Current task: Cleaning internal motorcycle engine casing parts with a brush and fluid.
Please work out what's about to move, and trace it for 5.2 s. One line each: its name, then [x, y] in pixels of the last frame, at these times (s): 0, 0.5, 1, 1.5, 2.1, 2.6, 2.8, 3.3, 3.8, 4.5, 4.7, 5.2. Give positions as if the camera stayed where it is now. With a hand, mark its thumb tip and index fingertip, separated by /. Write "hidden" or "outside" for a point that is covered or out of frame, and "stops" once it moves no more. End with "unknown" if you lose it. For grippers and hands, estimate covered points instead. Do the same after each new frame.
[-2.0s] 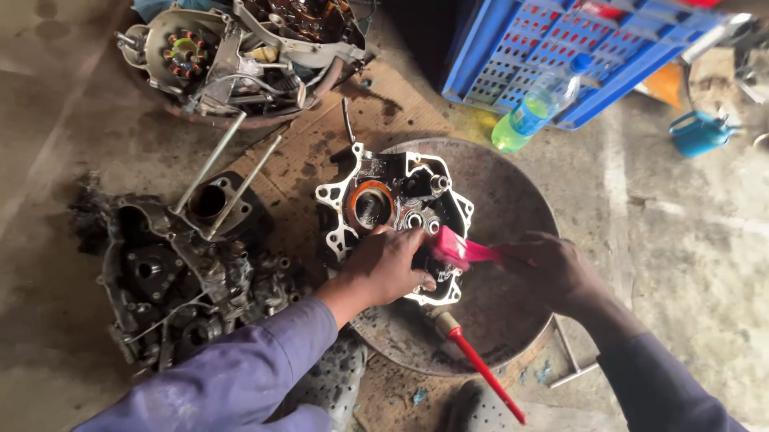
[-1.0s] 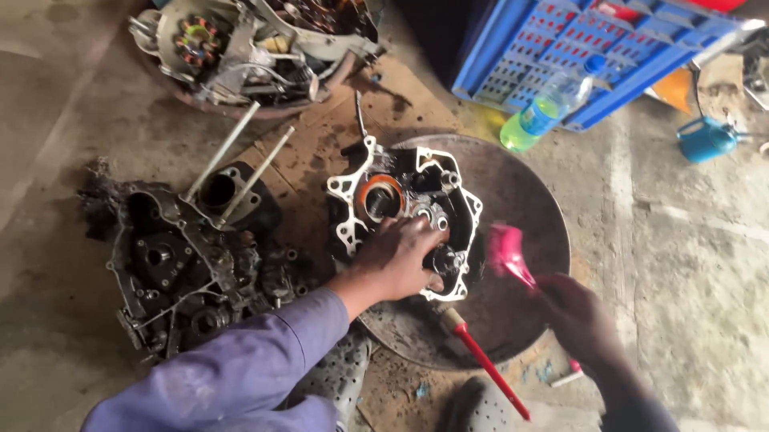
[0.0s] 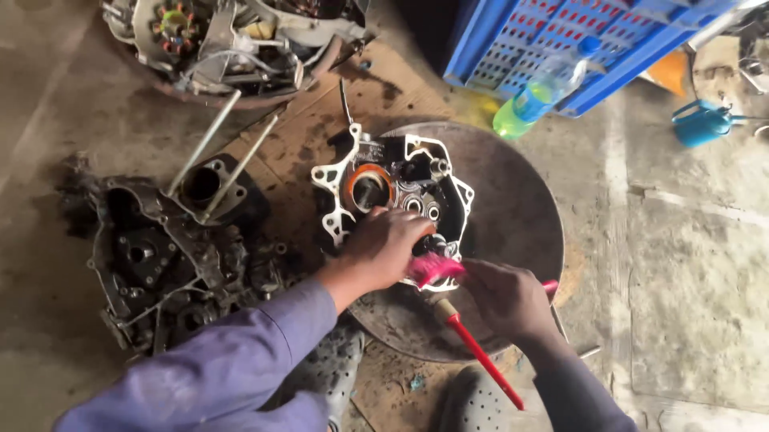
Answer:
pink scrub brush: [471, 275] [531, 267] [533, 270] [463, 230] [475, 225] [481, 220] [483, 241] [472, 251] [469, 305] [508, 281] [503, 269] [497, 288]
left hand: [424, 254]/[435, 232] [438, 277]/[428, 213] [450, 283]/[429, 213] [451, 273]/[401, 200] [448, 271]/[389, 177] [442, 243]/[403, 177] [435, 246]/[430, 204] [435, 257]/[434, 222] [442, 266]/[441, 227] [450, 271]/[433, 218] [455, 273]/[422, 214] [452, 260]/[415, 215]
right hand: [480, 281]/[480, 267] [504, 254]/[509, 249] [504, 261]/[511, 254] [454, 229]/[479, 234] [451, 224]/[466, 223] [459, 221]/[477, 223] [465, 236]/[486, 240] [465, 240]/[476, 262] [463, 268]/[454, 289] [506, 275]/[498, 274] [491, 262]/[485, 260] [487, 265]/[482, 271]

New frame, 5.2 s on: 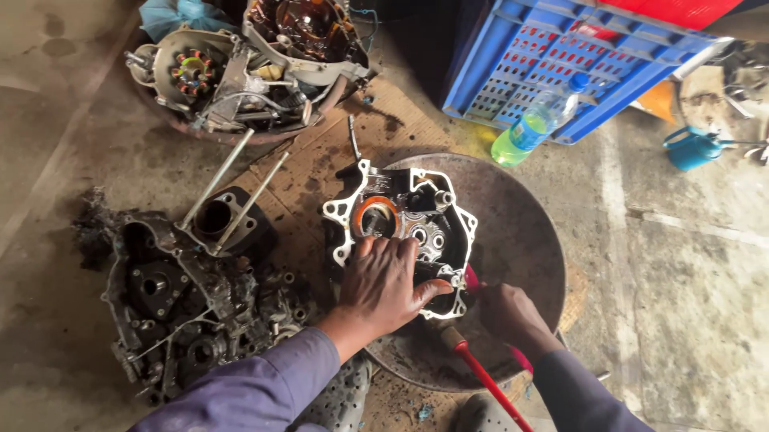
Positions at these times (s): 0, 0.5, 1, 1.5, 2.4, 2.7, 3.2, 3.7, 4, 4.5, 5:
engine crankcase half with orange seal: [401, 238] [405, 235] [408, 241] [409, 262] [409, 258] [421, 261] [423, 263] [424, 264] [422, 259] [420, 274] [421, 266]
pink scrub brush: [495, 317] [547, 299] [445, 243] [386, 261] [392, 218] [384, 267] [384, 261] [409, 255] [411, 237] [392, 261] [399, 227]
left hand: [450, 291]/[412, 247] [374, 165]/[355, 144] [372, 174]/[366, 163] [367, 183]/[362, 190] [366, 196]/[362, 198] [360, 192]/[357, 203] [364, 194]/[358, 200] [370, 202]/[365, 200] [372, 221]/[364, 195] [379, 228]/[369, 202] [378, 231]/[373, 201]
right hand: [484, 294]/[480, 300] [577, 335]/[570, 308] [458, 284]/[462, 250] [387, 258]/[392, 250] [393, 245]/[398, 234] [385, 278]/[384, 270] [388, 260]/[378, 256] [402, 262]/[405, 259] [393, 268]/[397, 271] [390, 254]/[390, 250] [398, 233]/[399, 231]

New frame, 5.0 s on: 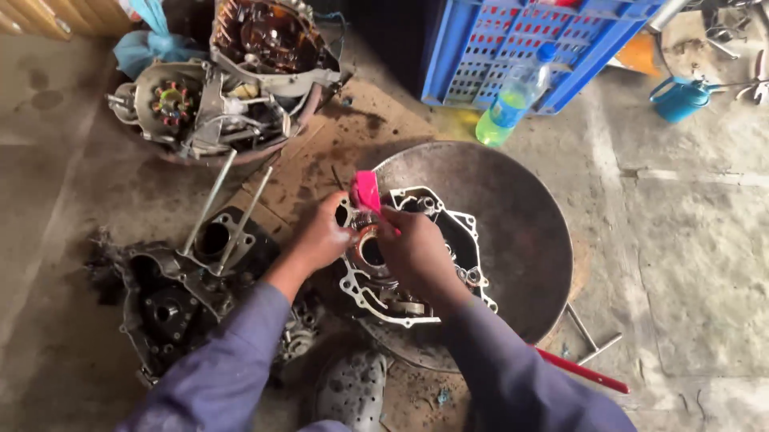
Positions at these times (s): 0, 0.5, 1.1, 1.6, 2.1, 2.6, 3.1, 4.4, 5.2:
engine crankcase half with orange seal: [413, 254] [413, 247] [411, 252] [413, 252] [411, 252] [397, 239] [399, 234] [409, 212] [407, 222]
pink scrub brush: [383, 220] [402, 240] [455, 284] [555, 290] [546, 263] [518, 284] [491, 276] [457, 251] [478, 249]
left hand: [366, 226]/[357, 197] [358, 226]/[350, 195] [358, 237]/[354, 238] [354, 245]/[359, 248] [348, 247]/[354, 248] [351, 220]/[349, 214] [357, 213]/[344, 183] [383, 197]/[379, 151] [371, 207]/[362, 165]
right hand: [383, 227]/[385, 223] [389, 268]/[394, 261] [439, 316]/[447, 278] [550, 300]/[562, 300] [546, 280]/[557, 286] [521, 295]/[532, 292] [489, 276]/[488, 284] [471, 268]/[468, 258] [491, 260]/[492, 257]

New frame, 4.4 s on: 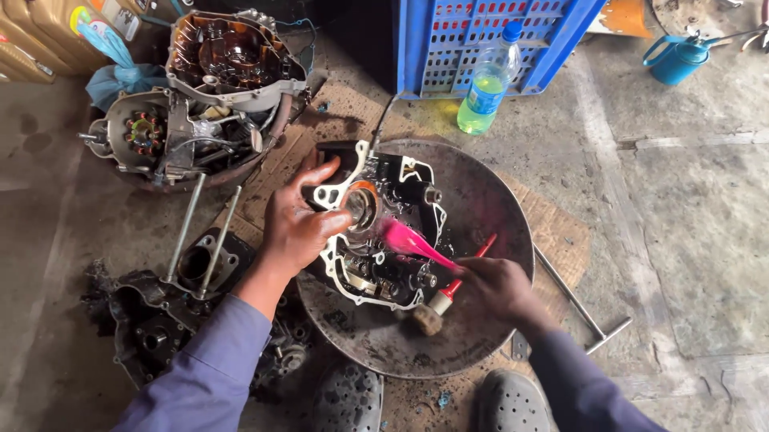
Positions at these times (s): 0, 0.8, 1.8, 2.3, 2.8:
engine crankcase half with orange seal: [375, 226] [375, 235] [374, 230] [382, 227] [396, 234]
pink scrub brush: [437, 257] [459, 252] [455, 252] [462, 244] [481, 244]
left hand: [345, 214]/[339, 166] [335, 225]/[324, 182] [346, 225]/[329, 183] [361, 228]/[344, 185] [378, 233]/[356, 183]
right hand: [452, 274]/[450, 263] [473, 263]/[475, 259] [473, 261]/[478, 269] [482, 263]/[489, 266] [487, 259]/[494, 269]

